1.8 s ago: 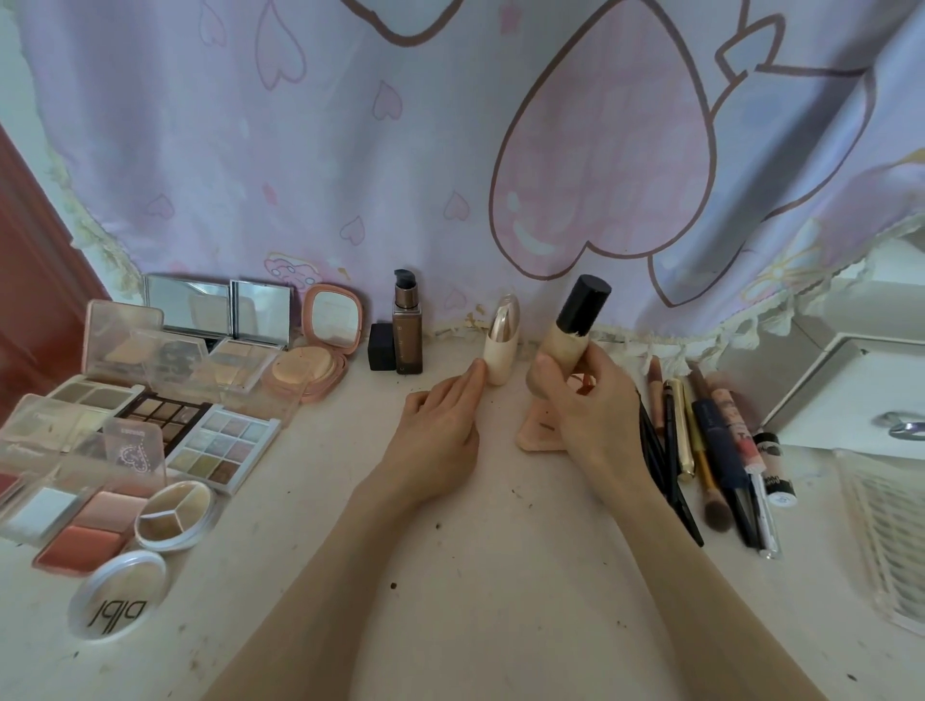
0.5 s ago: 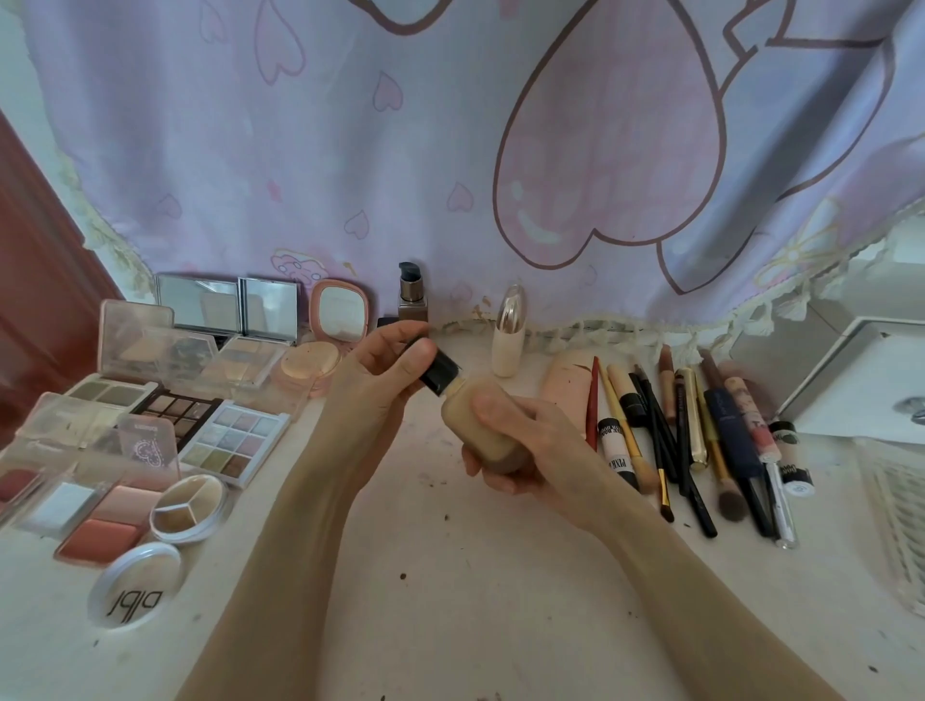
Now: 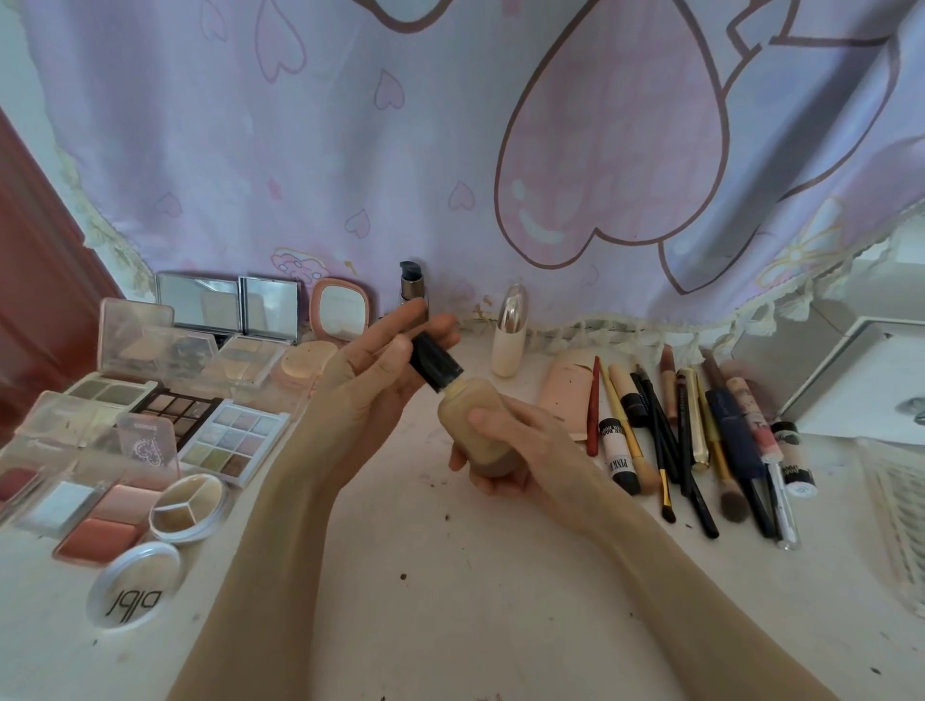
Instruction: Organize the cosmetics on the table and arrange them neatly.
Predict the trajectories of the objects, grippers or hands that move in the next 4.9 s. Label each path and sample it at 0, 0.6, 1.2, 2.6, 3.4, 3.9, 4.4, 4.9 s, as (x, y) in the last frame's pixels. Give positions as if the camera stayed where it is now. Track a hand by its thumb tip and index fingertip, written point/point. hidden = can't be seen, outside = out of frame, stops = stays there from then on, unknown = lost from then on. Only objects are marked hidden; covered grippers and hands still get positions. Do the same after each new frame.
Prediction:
beige glass foundation bottle: (477, 423) (448, 434) (448, 437) (450, 335) stops
black foundation cap: (434, 361) (414, 346) (430, 356) (454, 289) (446, 283) stops
cream oval bottle: (507, 353) (507, 353) (507, 353) (507, 353) (507, 353) (507, 341) (437, 431) (443, 475)
shiny rose-gold cap: (512, 311) (512, 311) (512, 311) (512, 311) (512, 311) (513, 309) (415, 369) (385, 427)
left hand: (417, 337)/(427, 303) (398, 329)/(400, 297) (421, 331)/(417, 309) (402, 433)/(387, 383) (403, 434)/(387, 382) (401, 433)/(387, 383) (360, 391)/(373, 370) (380, 425)/(417, 397)
right hand: (461, 414)/(440, 411) (431, 438)/(426, 406) (433, 434)/(427, 404) (448, 350)/(471, 326) (436, 383)/(458, 344) (487, 341)/(526, 336) (433, 412)/(422, 406) (435, 436)/(407, 470)

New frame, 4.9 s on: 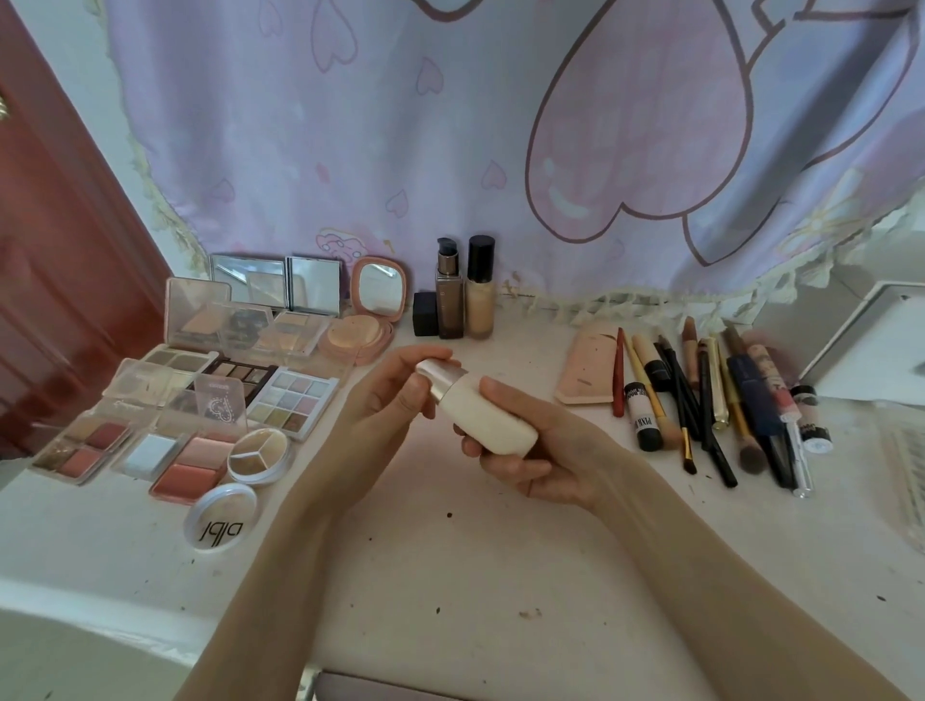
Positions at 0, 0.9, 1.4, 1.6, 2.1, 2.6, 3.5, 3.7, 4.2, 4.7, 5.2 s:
cream oval bottle: (488, 419) (490, 424) (487, 411) (503, 412) (479, 425) (474, 416) (528, 306) (519, 303) (515, 310) stops
shiny rose-gold cap: (438, 377) (440, 398) (440, 372) (445, 382) (422, 390) (441, 364) (538, 265) (524, 264) (517, 270) stops
left hand: (434, 375)/(461, 356) (441, 373)/(439, 330) (426, 367)/(430, 328) (449, 399)/(461, 347) (412, 346)/(425, 340) (423, 376)/(432, 343) (438, 393)/(441, 359) (437, 392)/(441, 361) (445, 395)/(444, 355) stops
right hand: (479, 387)/(453, 420) (474, 374)/(462, 406) (475, 377)/(468, 392) (496, 365)/(466, 399) (456, 414)/(455, 395) (458, 408)/(465, 379) (521, 299)/(550, 284) (512, 296)/(539, 284) (516, 325)/(520, 309) (515, 323)/(514, 317) (508, 267)/(540, 268)

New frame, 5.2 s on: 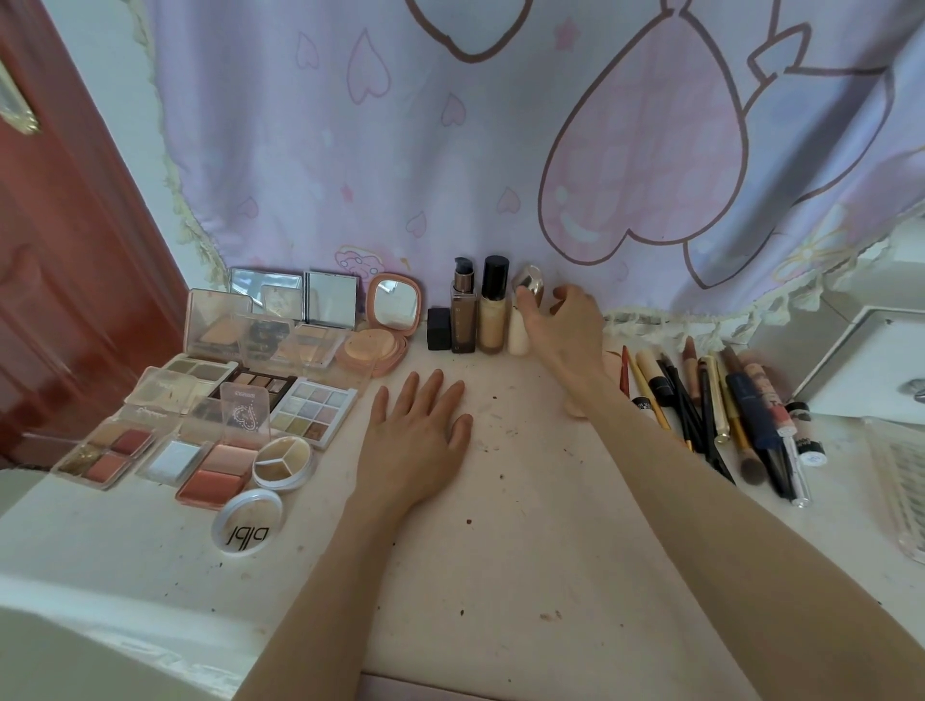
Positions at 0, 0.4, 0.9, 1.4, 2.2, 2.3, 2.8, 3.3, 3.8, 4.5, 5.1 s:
shiny rose-gold cap: (529, 285) (529, 279) (565, 306) (543, 339) stops
peach squeeze tube: (596, 384) (596, 384) (596, 384) (593, 378) (589, 370) (588, 369) (548, 426) (555, 453) (550, 438) (544, 456) (535, 428)
small cream tube cap: hidden hidden hidden hidden hidden hidden (488, 371) (478, 424) (484, 390) (471, 419) (426, 386)
left hand: (463, 409)/(461, 368) (464, 409)/(459, 368) (463, 409)/(459, 368) (464, 409)/(459, 369) (464, 408)/(460, 368) (463, 408)/(461, 369) (455, 375)/(464, 338) (471, 388)/(478, 405) (458, 361)/(475, 367) (464, 379)/(483, 385) (433, 386)/(429, 356)
right hand: (521, 286)/(550, 288) (533, 274)/(541, 293) (564, 298)/(571, 322) (551, 333)/(549, 346) (562, 369)/(594, 352) (570, 373)/(588, 357) (512, 404)/(509, 388) (517, 455)/(492, 459) (511, 429)/(502, 424) (511, 438)/(491, 441) (522, 417)/(511, 400)

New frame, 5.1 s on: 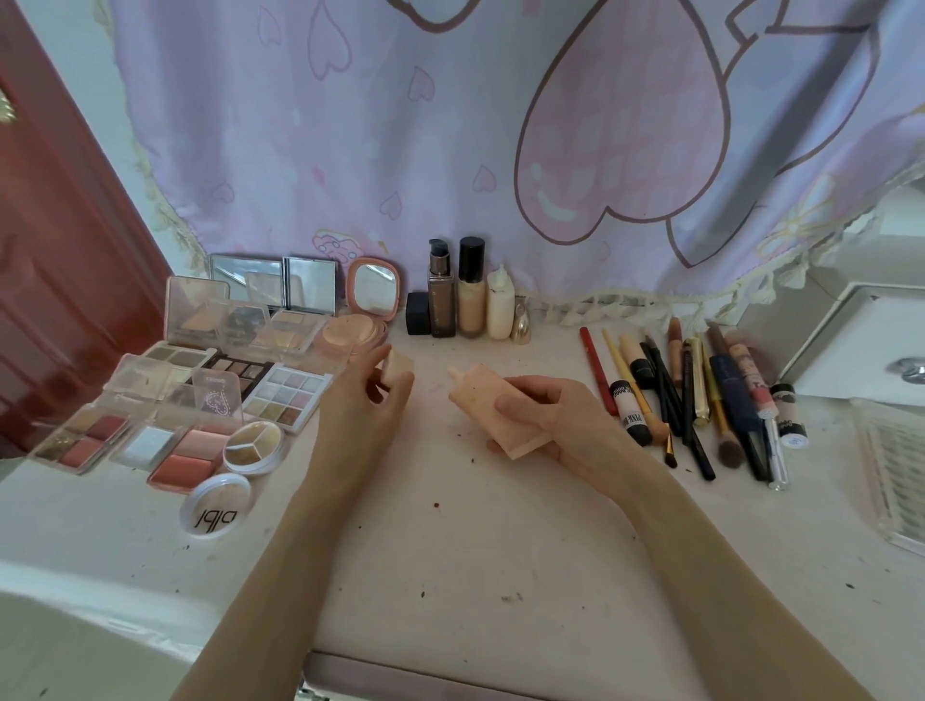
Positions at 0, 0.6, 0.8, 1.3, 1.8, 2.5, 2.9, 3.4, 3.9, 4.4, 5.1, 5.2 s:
peach squeeze tube: (500, 411) (477, 362) (475, 358) (469, 352) (484, 354) stops
small cream tube cap: (396, 370) (400, 356) (398, 354) (411, 344) stops
pale pink lip gloss tube with black base: (633, 422) (633, 422) (633, 422) (633, 422) (626, 401) (616, 373) (552, 395) (545, 398) (544, 404) (534, 407) (518, 392) (514, 390)
black and white lettered applicator cap: (622, 392) (622, 392) (622, 392) (622, 392) (630, 393) (642, 395) (574, 400) (574, 394) (580, 393) (591, 390) (588, 391) (582, 398)
left hand: (405, 370)/(402, 340) (409, 347)/(388, 335) (413, 341)/(389, 332) (401, 341)/(392, 335) (423, 355)/(429, 342) (563, 416)/(558, 353) (546, 392)/(556, 387) (556, 409)/(546, 384) (548, 402)/(547, 399) (551, 411)/(541, 398) (531, 396)/(527, 384) (529, 393)/(522, 382)
right hand: (493, 400)/(485, 384) (472, 368)/(487, 342) (479, 367)/(486, 336) (482, 357)/(482, 336) (555, 359)/(559, 344) (627, 386)/(636, 376) (569, 375)/(568, 401) (568, 385)/(567, 389) (582, 381)/(571, 380) (585, 393)/(576, 375) (584, 391)/(584, 381) (578, 398)/(574, 384)

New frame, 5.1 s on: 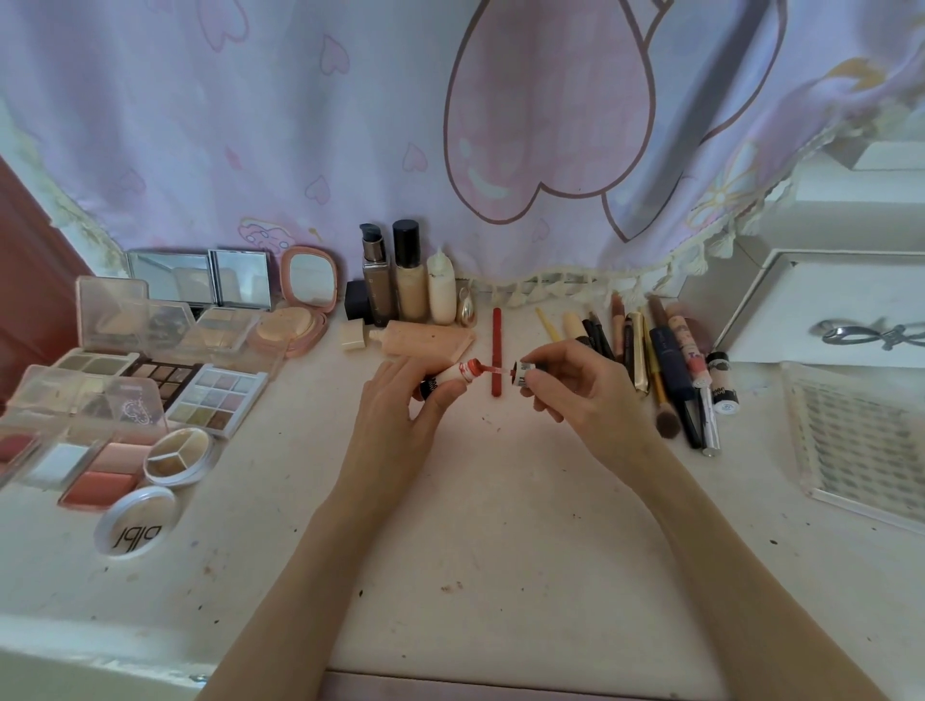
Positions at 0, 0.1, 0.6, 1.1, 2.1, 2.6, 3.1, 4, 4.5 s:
pale pink lip gloss tube with black base: (449, 379) (446, 378) (396, 369) (322, 363) (326, 354) stops
black and white lettered applicator cap: (523, 373) (519, 380) (510, 378) (384, 363) (348, 360) stops
cream lip tint tube: (572, 327) (572, 327) (572, 327) (572, 327) (572, 327) (572, 327) (573, 314) (575, 291) (466, 379)
black lip tint applicator cap: (583, 349) (583, 349) (583, 349) (583, 349) (583, 349) (583, 349) hidden hidden (504, 377)
yellow-handled makeup brush: (549, 327) (549, 327) (549, 327) (549, 327) (549, 327) (549, 327) (591, 371) (543, 353) (543, 353)
thin black brush with gold ferrule: (611, 392) (611, 392) (611, 392) (611, 392) (611, 392) (614, 406) (618, 425) (584, 377) (584, 377)
left hand: (465, 382)/(464, 369) (463, 379)/(460, 368) (403, 359)/(407, 375) (324, 358)/(326, 358) (318, 369)/(316, 339) (420, 408)/(429, 385) (487, 395)/(477, 349) (486, 395)/(478, 350) (475, 382)/(472, 363)
right hand: (521, 373)/(519, 363) (516, 381)/(509, 367) (500, 389)/(500, 371) (379, 365)/(379, 352) (365, 369)/(367, 341) (506, 367)/(499, 356) (569, 331)/(592, 321) (573, 294)/(599, 301) (489, 343)/(490, 385)

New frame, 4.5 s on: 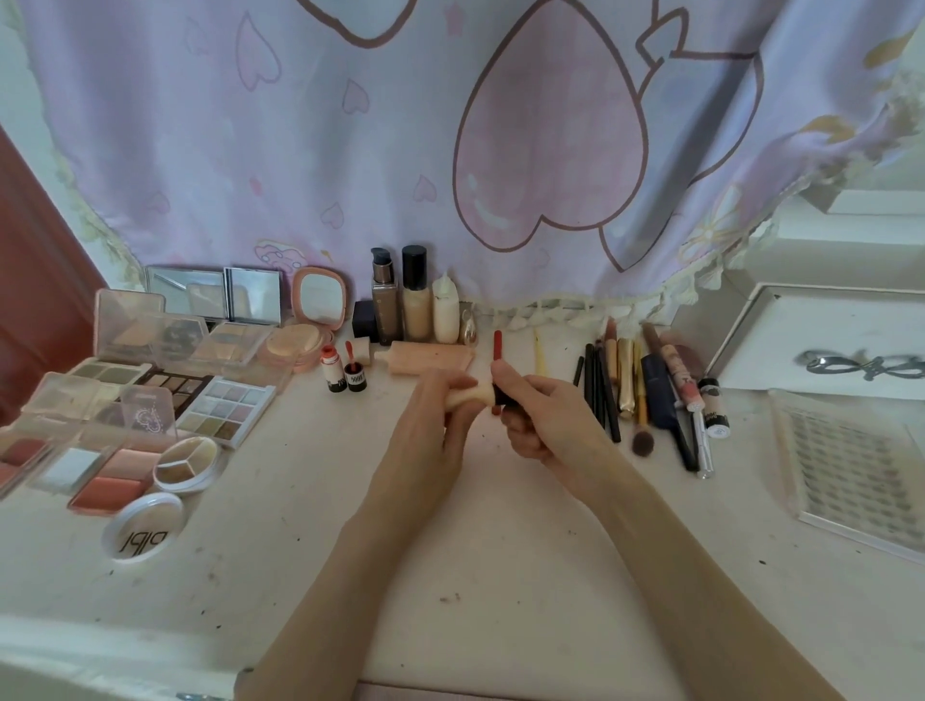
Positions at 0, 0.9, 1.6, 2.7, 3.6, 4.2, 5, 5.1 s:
cream lip tint tube: (468, 396) (458, 405) (457, 403) (457, 397) (387, 373) (391, 366) (392, 368) (393, 360)
black lip tint applicator cap: (504, 395) (495, 404) (493, 402) (551, 367) (471, 376) (418, 378) stops
left hand: (476, 399)/(474, 381) (446, 377)/(461, 400) (444, 374)/(459, 394) (467, 400)/(464, 377) (391, 377)/(374, 358) (387, 378)/(383, 357) (380, 375)/(375, 360) (405, 367)/(399, 353)
right hand: (491, 362)/(491, 403) (491, 372)/(491, 374) (487, 390)/(482, 380) (546, 353)/(539, 358) (468, 372)/(462, 363) (417, 377)/(420, 366) (436, 381)/(444, 354) (462, 382)/(464, 359)

